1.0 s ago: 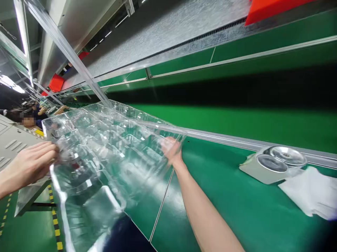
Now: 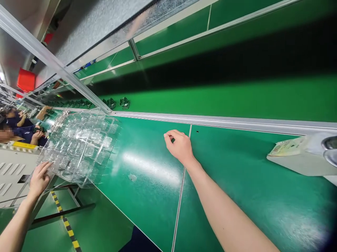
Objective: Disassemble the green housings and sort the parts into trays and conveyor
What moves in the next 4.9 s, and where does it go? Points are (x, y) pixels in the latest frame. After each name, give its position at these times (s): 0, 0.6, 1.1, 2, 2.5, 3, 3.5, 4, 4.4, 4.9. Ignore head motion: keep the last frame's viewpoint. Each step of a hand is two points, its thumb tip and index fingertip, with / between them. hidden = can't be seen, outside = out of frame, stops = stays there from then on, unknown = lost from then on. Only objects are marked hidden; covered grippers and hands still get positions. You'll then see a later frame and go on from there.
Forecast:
clear plastic compartment tray: (79, 147) (119, 165) stops
green plastic housing: (124, 103) (124, 103) (123, 103) (150, 111) (210, 210) (227, 232) (231, 236) (235, 250) outside outside
green plastic housing: (111, 104) (111, 103) (111, 103) (140, 100) (189, 179) (194, 188) (195, 204) (198, 212) (205, 216) (205, 216)
left hand: (48, 175)/(54, 164) (127, 107)/(123, 103) (122, 103)/(118, 101) (146, 114)/(141, 105) (200, 216)/(193, 191) (188, 183)/(191, 163) (190, 194)/(203, 198) (196, 203)/(205, 192) outside outside
right hand: (165, 134)/(164, 140) (167, 135)/(165, 141) (167, 135)/(164, 140) (164, 132)/(166, 136) (228, 239)/(244, 215) (218, 232)/(243, 216) (213, 241)/(243, 218) (211, 247)/(243, 232) outside outside

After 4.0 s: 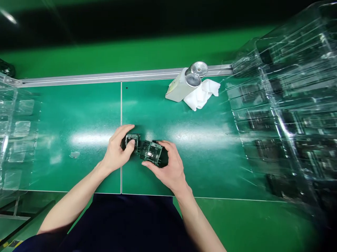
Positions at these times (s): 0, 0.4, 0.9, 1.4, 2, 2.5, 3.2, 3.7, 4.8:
green plastic housing: (153, 153) (166, 170) (162, 173) (156, 171) (154, 143) (152, 147) stops
white wiping cloth: (202, 94) (202, 94) (202, 94) (202, 94) (202, 94) (202, 94) (197, 123) (204, 67) (204, 78)
left hand: (131, 138)/(136, 128) (155, 166)/(168, 146) (158, 161)/(164, 155) (150, 161)/(159, 156) (130, 153)/(124, 122) (144, 159)/(144, 126) (153, 144)/(155, 126) (127, 137)/(131, 127) (128, 138)/(131, 129)
right hand: (143, 159)/(156, 141) (152, 172)/(171, 152) (146, 174)/(164, 155) (144, 172)/(158, 158) (147, 151)/(155, 130) (192, 100)/(207, 82) (217, 115)/(201, 118) (218, 68)/(207, 70) (212, 69)/(197, 70)

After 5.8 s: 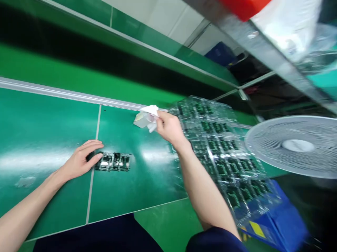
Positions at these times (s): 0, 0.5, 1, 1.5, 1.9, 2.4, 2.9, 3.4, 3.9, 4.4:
white wiping cloth: (152, 115) (152, 116) (151, 116) (155, 151) (130, 173) (127, 166) (125, 166) (125, 167) (125, 168) (127, 171)
left hand: (101, 155)/(104, 148) (99, 158)/(103, 149) (99, 154)/(102, 147) (116, 174)/(121, 153) (124, 167)/(124, 153) (122, 169)/(123, 155) (121, 169)/(123, 156) (120, 169)/(122, 157) (120, 169)/(121, 156) (119, 168)/(120, 155)
right hand: (157, 118)/(151, 114) (159, 119)/(150, 116) (160, 117)/(151, 115) (160, 150)/(159, 150) (130, 179)/(124, 175) (123, 171)/(118, 168) (121, 173)/(117, 169) (122, 172)/(117, 167) (123, 175)/(118, 167) (127, 177)/(121, 168)

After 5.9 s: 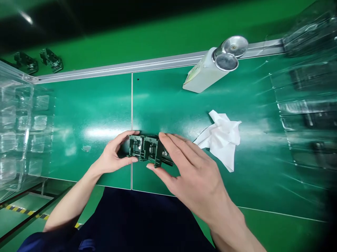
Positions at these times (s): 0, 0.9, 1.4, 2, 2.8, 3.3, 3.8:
green plastic housing: (155, 150) (160, 160) (167, 166) (164, 170) (166, 158) (186, 173) (187, 132)
green plastic housing: (137, 146) (137, 156) (144, 165) (137, 166) (126, 145) (116, 143) (111, 128)
left hand: (138, 158)/(137, 132) (137, 171)/(134, 136) (142, 179)/(141, 145) (138, 181)/(133, 143) (115, 156)/(127, 163) (105, 161)/(115, 184) (84, 121)/(114, 119)
right hand: (153, 158)/(154, 133) (154, 172)/(162, 143) (164, 182)/(174, 147) (157, 189)/(173, 148) (168, 173)/(162, 181) (177, 204)/(180, 209) (221, 124)/(192, 126)

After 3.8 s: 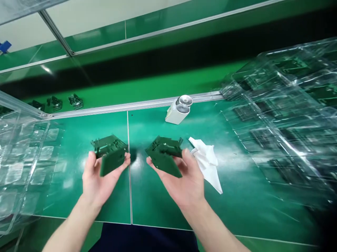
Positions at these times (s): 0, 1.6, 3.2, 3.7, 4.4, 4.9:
green plastic housing: (165, 155) hidden outside outside hidden hidden
green plastic housing: (111, 153) hidden outside outside hidden hidden
right hand: (183, 149)/(168, 151) outside outside outside (118, 109)/(115, 106) (81, 105)/(79, 93)

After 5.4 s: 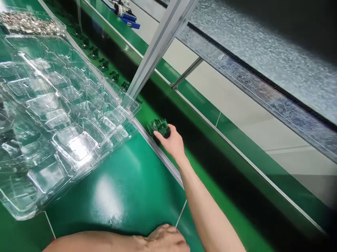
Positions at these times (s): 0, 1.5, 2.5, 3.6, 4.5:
green plastic housing: (164, 130) outside outside outside outside
green plastic housing: (154, 128) outside outside hidden outside
left hand: (182, 245)/(186, 241) outside outside outside outside
right hand: (155, 133)/(164, 127) outside outside outside outside

